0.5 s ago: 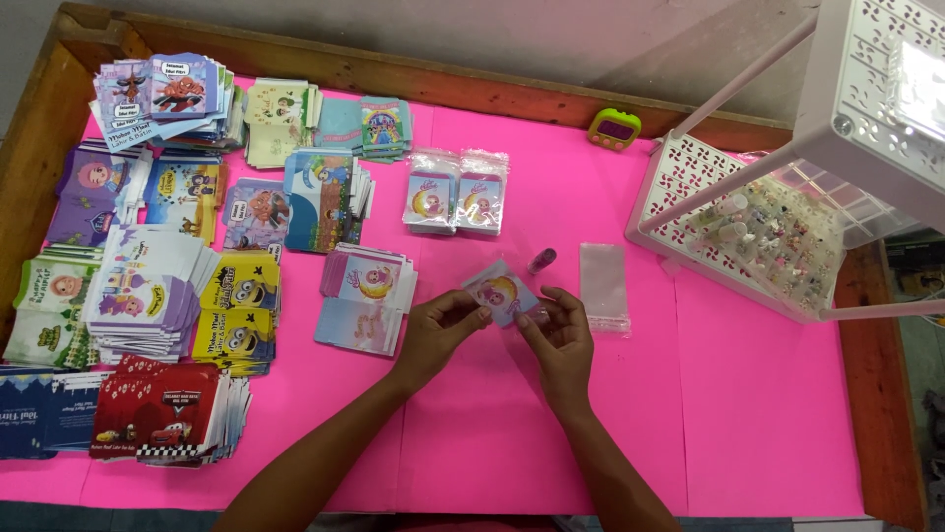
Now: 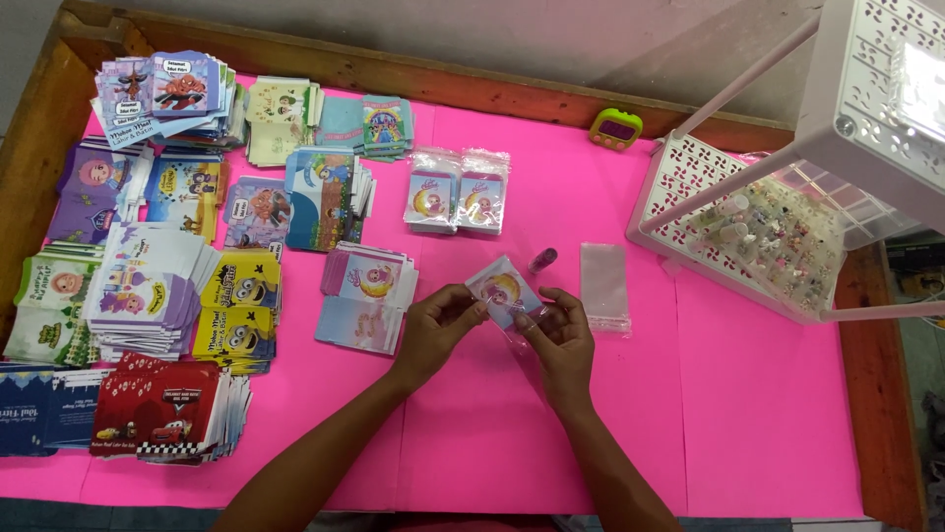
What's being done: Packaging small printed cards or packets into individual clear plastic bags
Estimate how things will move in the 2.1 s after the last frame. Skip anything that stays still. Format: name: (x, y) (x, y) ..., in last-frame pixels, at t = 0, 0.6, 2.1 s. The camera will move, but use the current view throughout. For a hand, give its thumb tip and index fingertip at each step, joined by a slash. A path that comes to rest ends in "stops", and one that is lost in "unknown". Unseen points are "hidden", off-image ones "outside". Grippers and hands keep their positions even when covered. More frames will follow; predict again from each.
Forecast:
right hand: (518, 320)/(543, 290) (519, 320)/(544, 292) (517, 318)/(519, 318)

